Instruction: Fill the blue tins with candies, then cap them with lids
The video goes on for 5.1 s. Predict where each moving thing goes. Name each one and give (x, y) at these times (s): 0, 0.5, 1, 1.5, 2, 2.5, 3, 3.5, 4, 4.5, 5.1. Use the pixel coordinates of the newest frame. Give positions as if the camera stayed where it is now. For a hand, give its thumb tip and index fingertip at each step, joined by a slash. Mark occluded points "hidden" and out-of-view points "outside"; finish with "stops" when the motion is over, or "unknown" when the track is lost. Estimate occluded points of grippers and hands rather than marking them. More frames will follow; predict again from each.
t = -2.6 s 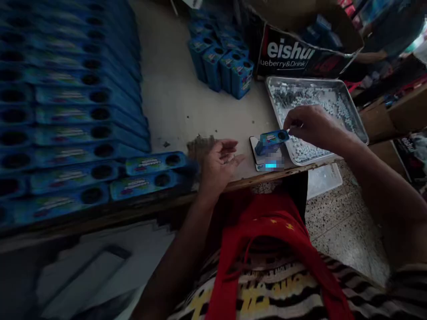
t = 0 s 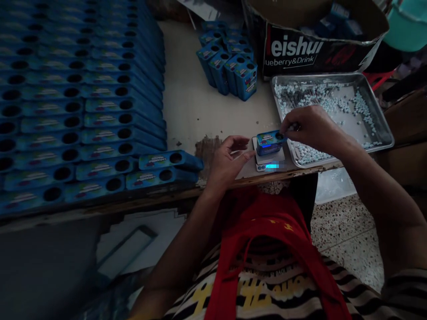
left hand: (254, 153)/(247, 142) (243, 151)/(235, 141) (238, 144)/(227, 135) (245, 147)/(237, 138) (247, 149)/(239, 141) (245, 149)/(238, 140) (247, 149)/(240, 141) (249, 149)/(240, 141) (257, 150)/(248, 140) (254, 149)/(246, 140) (253, 146)/(244, 138)
right hand: (284, 132)/(279, 134) (300, 128)/(299, 128) (307, 150)/(306, 147) (299, 138)/(306, 137) (274, 137)/(277, 135) (271, 129)/(275, 129) (307, 116)/(312, 117) (285, 122)/(289, 118) (271, 138)/(277, 132) (276, 133)/(273, 135) (303, 148)/(303, 144)

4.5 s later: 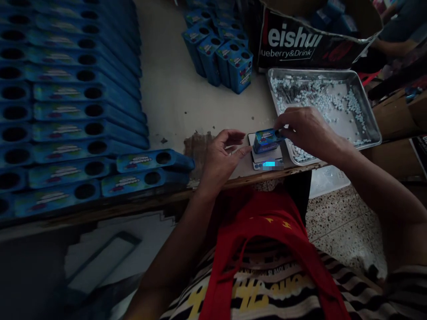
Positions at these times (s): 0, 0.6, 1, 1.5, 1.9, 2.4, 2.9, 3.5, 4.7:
blue candy tin: (267, 140) (267, 140) (267, 140) (267, 140) (267, 140) (267, 140) (268, 137) (174, 121) hidden
blue candy tin: (240, 72) (240, 72) (240, 72) (240, 72) (240, 72) (240, 72) (240, 72) (243, 71) (270, 141)
left hand: (252, 146)/(243, 137) (251, 144)/(241, 135) (262, 144)/(251, 134) (271, 146)/(260, 127) (268, 147)/(266, 126) (263, 147)/(258, 126) (273, 146)/(271, 125) (178, 125)/(181, 111) (182, 139)/(189, 138)
right hand: (277, 131)/(274, 132) (300, 145)/(299, 141) (301, 142)/(302, 142) (277, 131)/(281, 130) (298, 135)/(299, 131) (295, 143)/(294, 141) (285, 134)/(281, 131) (259, 80)/(251, 61) (299, 137)/(300, 127)

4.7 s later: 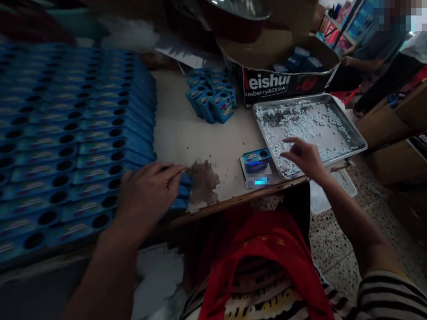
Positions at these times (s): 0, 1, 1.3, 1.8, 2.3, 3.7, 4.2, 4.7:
left hand: (179, 169)/(187, 168) (232, 175)/(235, 168) (231, 180)/(234, 174) (232, 177)/(234, 169) (237, 174)/(229, 158) (238, 170)/(231, 157) (234, 166)/(226, 158) (241, 168)/(234, 158)
right hand: (282, 152)/(282, 144) (291, 151)/(290, 143) (281, 173)/(274, 156) (286, 134)/(290, 139) (291, 142)/(297, 142) (298, 121)/(305, 122) (282, 138)/(288, 138) (260, 156)/(259, 152)

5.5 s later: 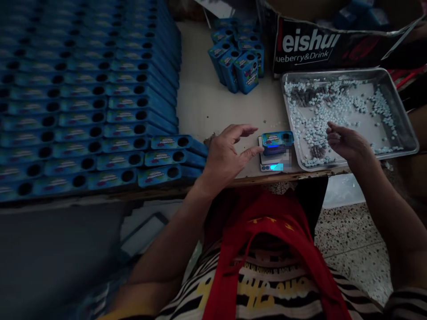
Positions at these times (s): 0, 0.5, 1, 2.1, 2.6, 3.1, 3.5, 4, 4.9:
blue candy tin: (277, 142) (278, 141) (279, 141) (182, 133) (191, 139) (167, 131) stops
blue candy tin: (246, 73) (246, 73) (246, 73) (248, 71) (268, 106) (274, 141) stops
handful of pale blue candies: hidden hidden hidden hidden hidden hidden hidden (335, 123) (297, 122)
left hand: (264, 147)/(257, 129) (276, 154)/(276, 126) (282, 152)/(278, 125) (194, 140)/(192, 124) (196, 149)/(207, 136) (225, 160)/(227, 145) (239, 162)/(242, 154) (243, 156)/(245, 147) (252, 159)/(248, 142)
right hand: (326, 127)/(332, 124) (322, 129)/(325, 127) (295, 97)/(297, 108) (260, 70)/(256, 61) (276, 103)/(277, 104) (316, 131)/(315, 130) (312, 146)/(310, 134) (333, 110)/(335, 117) (284, 122)/(292, 122)

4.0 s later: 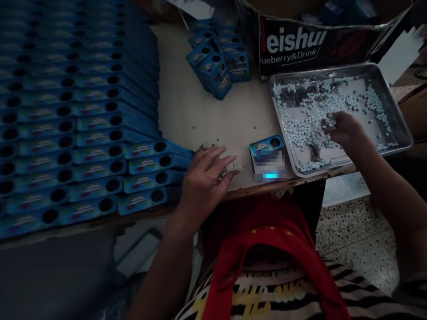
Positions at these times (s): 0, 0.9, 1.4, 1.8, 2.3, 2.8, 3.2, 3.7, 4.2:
handful of pale blue candies: (329, 124) (288, 131) (283, 135) (314, 114) (321, 142) (288, 132) (279, 137) hidden hidden
left hand: (235, 168)/(236, 159) (245, 170)/(240, 151) (241, 169)/(237, 148) (241, 168)/(235, 149) (245, 163)/(238, 145) (253, 163)/(244, 144) (246, 165)/(240, 145) (244, 166)/(238, 146) (252, 168)/(243, 148)
right hand: (326, 111)/(329, 118) (274, 133)/(283, 131) (269, 148)/(272, 141) (299, 106)/(311, 111) (311, 133)/(314, 133) (275, 135)/(277, 135) (278, 139)/(270, 144) (315, 117)/(325, 115) (295, 126)/(300, 127)

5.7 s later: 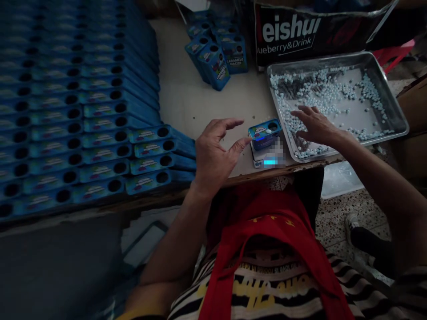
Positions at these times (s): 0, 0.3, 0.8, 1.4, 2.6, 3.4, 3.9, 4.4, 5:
blue candy tin: (265, 134) (265, 134) (266, 134) (266, 135) (266, 135) (266, 134) (262, 125) (161, 116) hidden
blue candy tin: (214, 66) (214, 66) (214, 66) (214, 66) (214, 66) (214, 66) (214, 66) (218, 67) (265, 135)
left hand: (250, 136)/(244, 121) (257, 131)/(255, 119) (268, 130)/(268, 127) (238, 118)/(235, 113) (240, 136)/(236, 126) (255, 137)/(247, 124) (256, 130)/(259, 119) (167, 115)/(173, 108) (214, 32)/outside
right hand: (297, 134)/(291, 117) (297, 134)/(294, 132) (300, 135)/(303, 134) (296, 133)/(293, 131) (278, 121)/(273, 122) (297, 109)/(295, 110) (269, 83)/(262, 73) (223, 62)/(224, 63) (274, 137)/(274, 126)

